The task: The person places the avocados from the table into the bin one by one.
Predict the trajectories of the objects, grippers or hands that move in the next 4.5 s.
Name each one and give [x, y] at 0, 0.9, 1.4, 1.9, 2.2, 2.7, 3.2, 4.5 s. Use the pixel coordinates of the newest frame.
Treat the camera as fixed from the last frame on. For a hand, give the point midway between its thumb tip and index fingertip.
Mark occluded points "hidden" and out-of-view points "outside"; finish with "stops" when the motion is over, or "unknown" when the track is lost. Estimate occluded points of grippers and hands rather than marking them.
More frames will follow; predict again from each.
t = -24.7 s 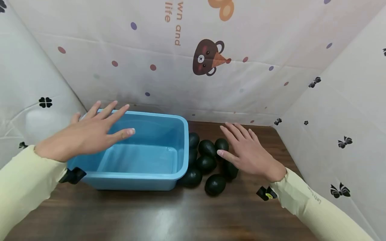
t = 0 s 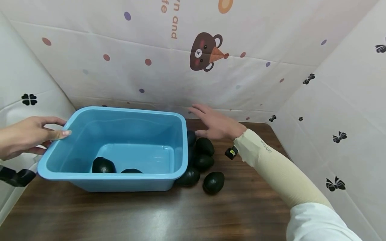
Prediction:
dark green avocado: [204, 147] [204, 147] [204, 148] [206, 149] [208, 149] [211, 145] [212, 137] [214, 117]
right hand: [191, 122] [207, 148] [206, 148] [208, 150] [210, 150] [211, 147] [212, 141] [212, 119]

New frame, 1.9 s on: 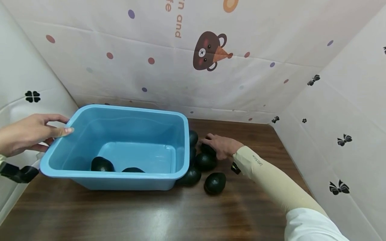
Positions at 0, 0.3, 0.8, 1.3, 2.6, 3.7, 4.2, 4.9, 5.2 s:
dark green avocado: [208, 149] [210, 149] [213, 145] [215, 138] [217, 117] [180, 113] [163, 114] [134, 117] [122, 116]
right hand: [210, 151] [212, 150] [213, 147] [214, 141] [215, 120] [177, 115] [160, 116] [130, 118] [117, 117]

